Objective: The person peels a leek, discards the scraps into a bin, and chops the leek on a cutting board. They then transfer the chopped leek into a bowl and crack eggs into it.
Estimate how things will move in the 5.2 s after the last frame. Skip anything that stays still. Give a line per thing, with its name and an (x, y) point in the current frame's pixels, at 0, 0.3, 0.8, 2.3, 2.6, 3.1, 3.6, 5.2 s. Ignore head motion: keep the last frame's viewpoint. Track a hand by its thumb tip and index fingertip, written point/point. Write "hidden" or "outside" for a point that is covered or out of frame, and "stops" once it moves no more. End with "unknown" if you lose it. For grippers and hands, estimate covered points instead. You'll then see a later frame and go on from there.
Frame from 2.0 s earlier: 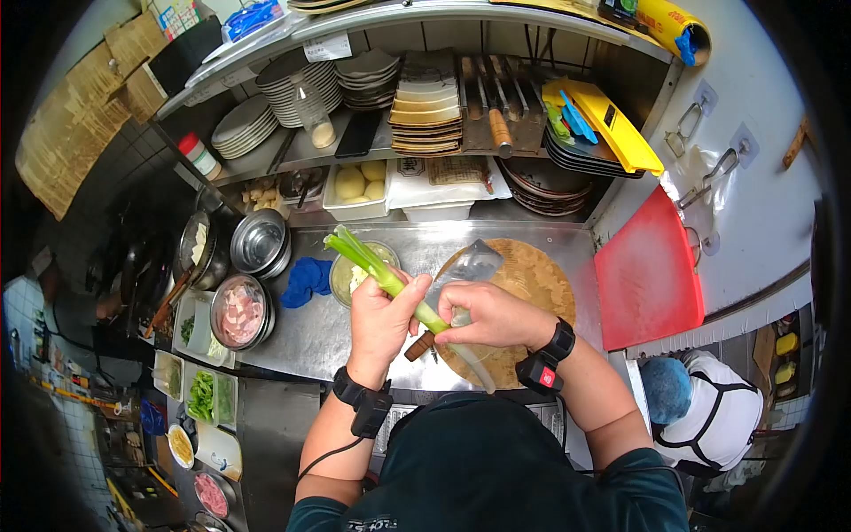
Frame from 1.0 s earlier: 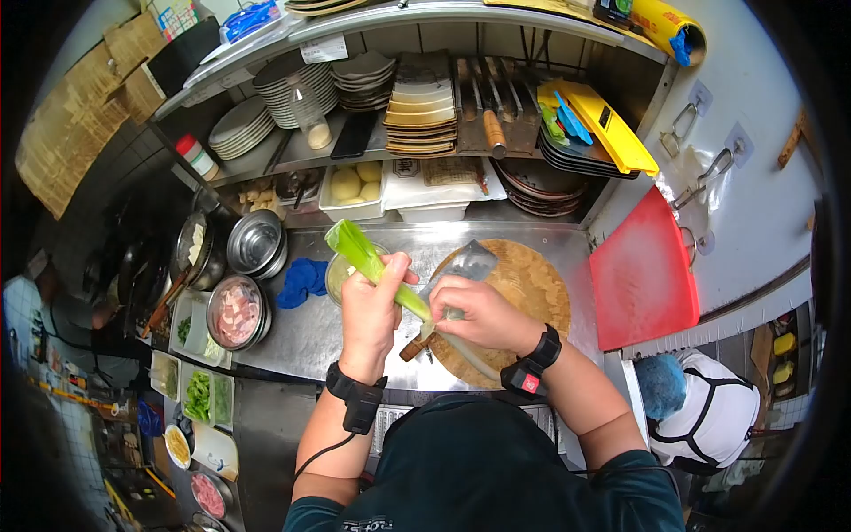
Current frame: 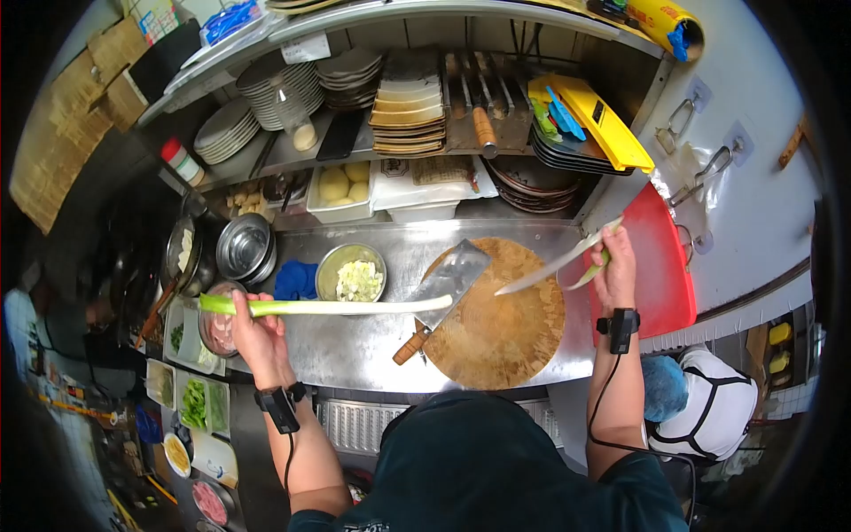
long green and white leek: (332, 307) (381, 287) (423, 285) (303, 464) (337, 531) outside outside (392, 294)
pale strip of leek skin: (558, 263) (488, 301) (492, 286) (365, 388) (324, 454) (271, 484) (328, 508) (335, 496)
left hand: (231, 292)/(251, 296) (258, 301)/(279, 298) (254, 352)/(274, 324) (274, 493)/(284, 491) (270, 529)/(276, 528) outside outside (329, 493)/(305, 464)
right hand: (602, 229)/(602, 230) (507, 266)/(503, 269) (545, 244)/(531, 256) (291, 417)/(289, 422) (238, 509)/(245, 511) (219, 529)/(224, 527) outside (425, 359)/(419, 334)

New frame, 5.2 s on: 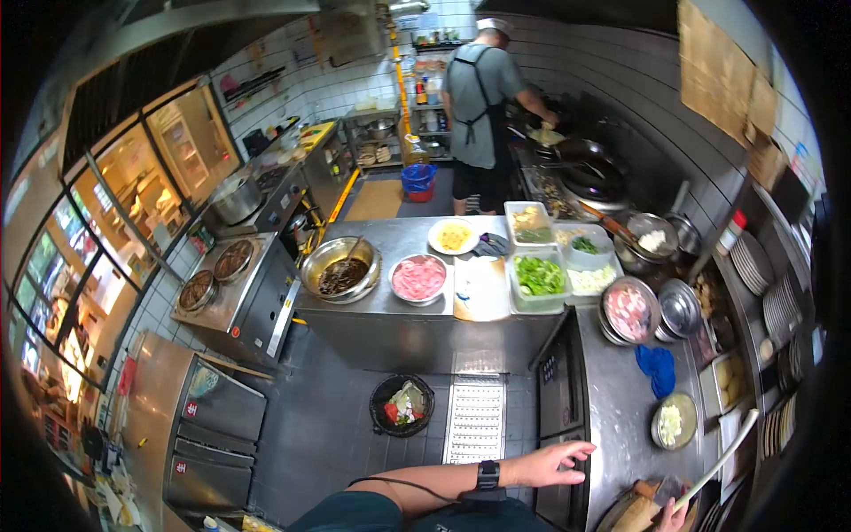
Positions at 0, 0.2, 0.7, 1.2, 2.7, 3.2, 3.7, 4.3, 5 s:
long green and white leek: (711, 472) outside outside outside outside outside outside outside outside
cleaver with wooden handle: (661, 492) (661, 492) (665, 494) (662, 500) outside outside outside (641, 524) (656, 528)
left hand: (579, 478)/(595, 446) (617, 474)/(622, 461) (643, 504)/(661, 491) (651, 509)/(669, 497) outside outside (657, 525)/outside (637, 509)/(656, 519) (660, 517)/(675, 528)
right hand: (666, 508)/(678, 497) outside outside outside outside outside outside outside outside

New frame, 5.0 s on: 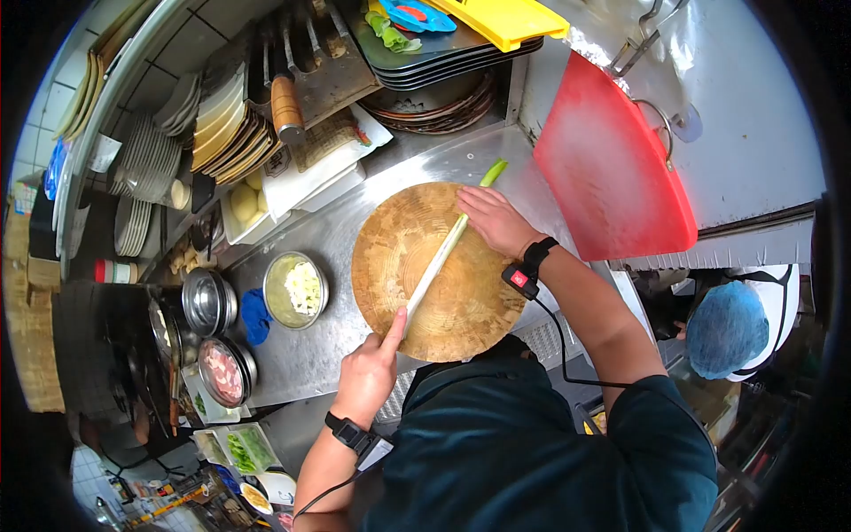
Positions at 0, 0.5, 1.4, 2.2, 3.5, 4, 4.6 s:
long green and white leek: (448, 245) (452, 238) (444, 248) (450, 247) (392, 252) stops
cleaver with wooden handle: (423, 282) (433, 265) (414, 287) (345, 283) (369, 275) (376, 272) (383, 269)
left hand: (384, 354)/(401, 310) (389, 340)/(410, 291) (373, 362)/(392, 313) (339, 363)/(324, 328) (357, 359)/(356, 317) unknown
right hand: (471, 223)/(461, 205) (471, 223)/(461, 206) (472, 222)/(460, 207) (471, 245)/(457, 232) (413, 262)/(412, 263) stops

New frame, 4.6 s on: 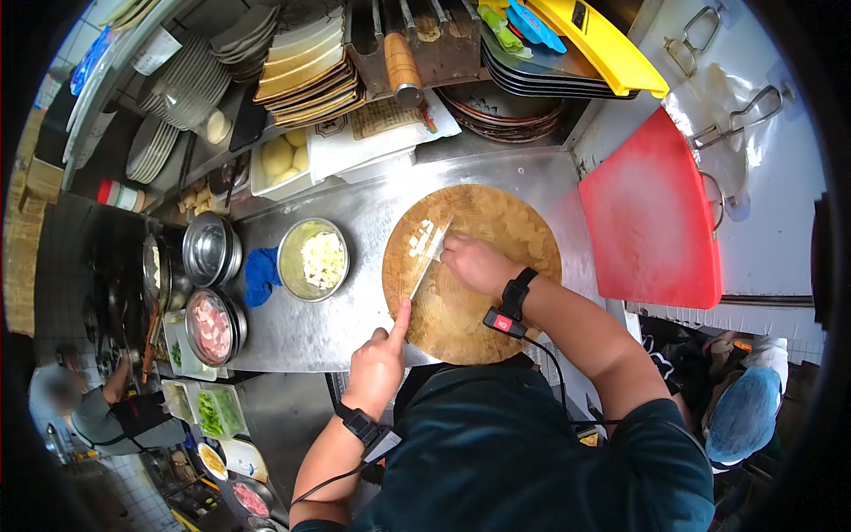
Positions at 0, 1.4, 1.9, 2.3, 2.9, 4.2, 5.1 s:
long green and white leek: (439, 250) (459, 258) (466, 262) (475, 261) (479, 263) (498, 272) (503, 271)
cleaver with wooden handle: (429, 261) (441, 263) (455, 269) (467, 276) (472, 278) (494, 277) (479, 274)
left hand: (389, 349)/(404, 301) (407, 350)/(420, 305) (419, 354)/(433, 309) (429, 365)/(445, 320) (432, 367)/(449, 322) (444, 357)/(467, 315) (436, 352)/(449, 311)
right hand: (456, 265)/(452, 263) (474, 274)/(470, 273) (485, 278)/(480, 276) (491, 277)/(484, 274) (496, 278)/(490, 274) (517, 288)/(512, 285) (524, 291)/(516, 284)

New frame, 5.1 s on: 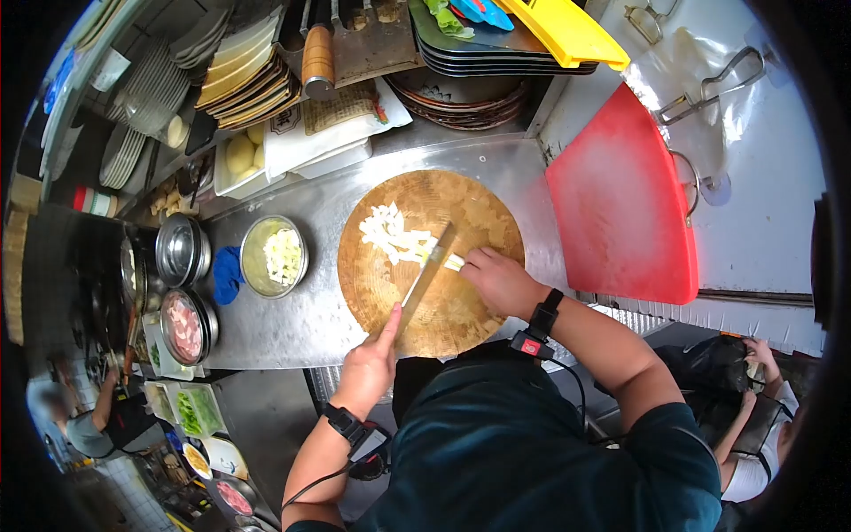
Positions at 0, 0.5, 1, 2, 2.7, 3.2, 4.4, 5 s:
long green and white leek: (456, 263) (447, 256) (444, 260) (464, 266) (473, 273) (483, 278) (516, 37) (521, 36)
cleaver with wooden handle: (428, 267) (435, 267) (433, 260) (439, 263) (467, 283) (471, 282) (347, 243) (401, 267)
chopped leek pieces: (395, 235) (395, 235) (395, 235) (395, 235) (395, 235) (395, 235) (395, 235) (434, 251)
left hand: (387, 348)/(396, 307) (385, 357)/(402, 313) (390, 350)/(405, 305) (395, 350)/(411, 305) (404, 364)/(431, 320) (404, 364)/(430, 320) (341, 316)/(335, 300) (379, 330)/(377, 318)
right hand: (478, 284)/(470, 277) (462, 273)/(458, 270) (463, 280)/(461, 277) (478, 282)/(474, 277) (488, 287)/(487, 282) (498, 295)/(496, 287) outside (449, 287)/(446, 222)

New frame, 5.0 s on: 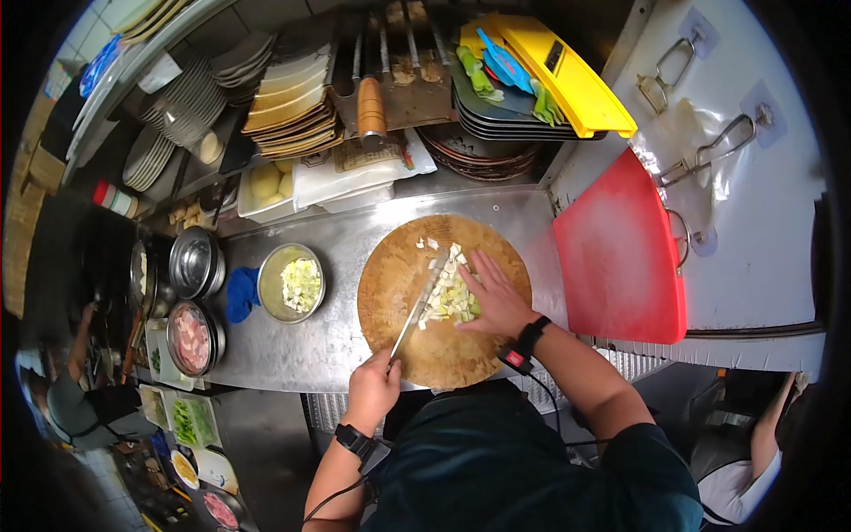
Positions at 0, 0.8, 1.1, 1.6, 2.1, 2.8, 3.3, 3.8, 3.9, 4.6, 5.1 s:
cleaver with wooden handle: (419, 306) (420, 310) (421, 307) (398, 308) (276, 308) (261, 300) (290, 298) (372, 267) (373, 268) (434, 302) (438, 305)
chopped leek pieces: (449, 293) (433, 286) (430, 280) (404, 275) (270, 280) (287, 278) (317, 278) stops
left hand: (395, 362)/(393, 351) (427, 365)/(426, 365) (430, 361)/(429, 362) (409, 365)/(409, 367) (303, 349)/(305, 353) (282, 345)/(281, 350) (290, 360)/(283, 344) (359, 329)/(361, 328) (360, 322)/(362, 327) (399, 347)/(398, 355) (403, 351)/(402, 358)
right hand: (461, 326)/(462, 267) (413, 320)/(425, 271) (417, 300)/(423, 273) (388, 302)/(392, 277) (269, 302)/(265, 282) (288, 276)/(291, 271) (327, 290)/(330, 292) (485, 298)/(491, 285) (490, 302)/(496, 291) (484, 281)/(476, 258) (492, 292)/(487, 274)

